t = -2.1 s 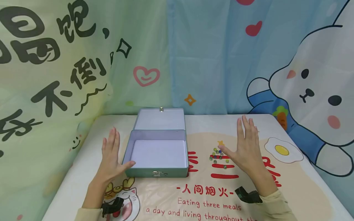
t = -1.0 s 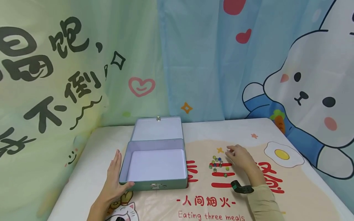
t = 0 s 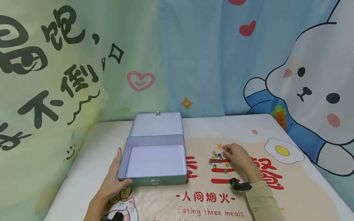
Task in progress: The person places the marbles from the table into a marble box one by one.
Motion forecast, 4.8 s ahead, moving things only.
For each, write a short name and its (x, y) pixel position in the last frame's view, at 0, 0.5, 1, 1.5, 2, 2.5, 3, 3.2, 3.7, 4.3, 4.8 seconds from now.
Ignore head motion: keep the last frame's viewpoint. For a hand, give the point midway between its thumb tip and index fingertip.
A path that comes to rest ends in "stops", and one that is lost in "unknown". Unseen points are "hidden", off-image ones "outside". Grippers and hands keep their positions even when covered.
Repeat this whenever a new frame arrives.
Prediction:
open teal metal box: (155, 151) (156, 150) (159, 147) (162, 142) stops
blue glass marble: (220, 155) (220, 155) (220, 155) (220, 155) (220, 155) (220, 155) (220, 155) (220, 155) (218, 153) (214, 140) (209, 133)
left hand: (133, 162) (135, 159) (139, 153) (142, 147) stops
right hand: (225, 149) (225, 149) (223, 149) (221, 149) (221, 152) (220, 152) (220, 151) (220, 151) (220, 150) (216, 140) (211, 134)

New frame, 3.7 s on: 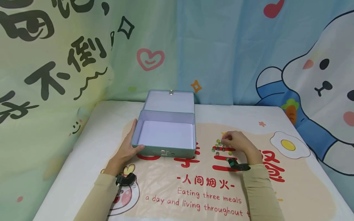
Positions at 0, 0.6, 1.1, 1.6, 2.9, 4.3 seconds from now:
blue glass marble: (223, 143) (220, 130) (216, 122) (213, 116) (205, 116) (160, 131)
right hand: (225, 140) (223, 130) (218, 124) (215, 117) (208, 117) (165, 131)

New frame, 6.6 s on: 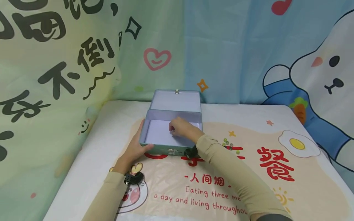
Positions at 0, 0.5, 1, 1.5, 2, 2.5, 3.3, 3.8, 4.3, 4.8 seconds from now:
right hand: (176, 133) (177, 128) (188, 122) (208, 119) (218, 117) (230, 122) (230, 136) (227, 139) (227, 140) (227, 136)

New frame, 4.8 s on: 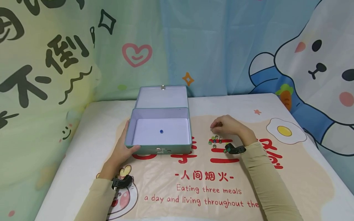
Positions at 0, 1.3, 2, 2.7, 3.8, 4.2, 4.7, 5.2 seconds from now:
green glass marble: (212, 130) (198, 119) (184, 118) (168, 123) (163, 132) stops
right hand: (215, 129) (202, 121) (188, 120) (173, 123) (168, 132) (168, 132) (168, 132) (170, 124)

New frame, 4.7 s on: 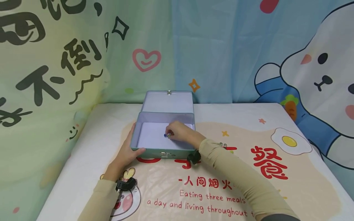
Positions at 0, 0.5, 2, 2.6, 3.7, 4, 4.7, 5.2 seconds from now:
yellow-green glass marble: hidden hidden (232, 152) (231, 151) (230, 150) (230, 150) (229, 145) (223, 131)
right hand: (173, 136) (176, 129) (235, 147) (233, 151) (232, 151) (232, 151) (231, 144) (225, 133)

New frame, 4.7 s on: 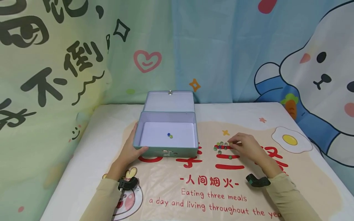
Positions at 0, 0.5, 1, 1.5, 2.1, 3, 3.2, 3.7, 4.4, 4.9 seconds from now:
open teal metal box: (168, 126) (169, 125) (171, 124) (175, 124) stops
yellow-green glass marble: (229, 144) (223, 131) (209, 125) (194, 117) (185, 117) (180, 130) (181, 135) (182, 138) stops
right hand: (232, 143) (225, 132) (212, 125) (196, 118) (188, 117) (184, 130) (185, 134) (186, 138) (186, 138) (182, 131)

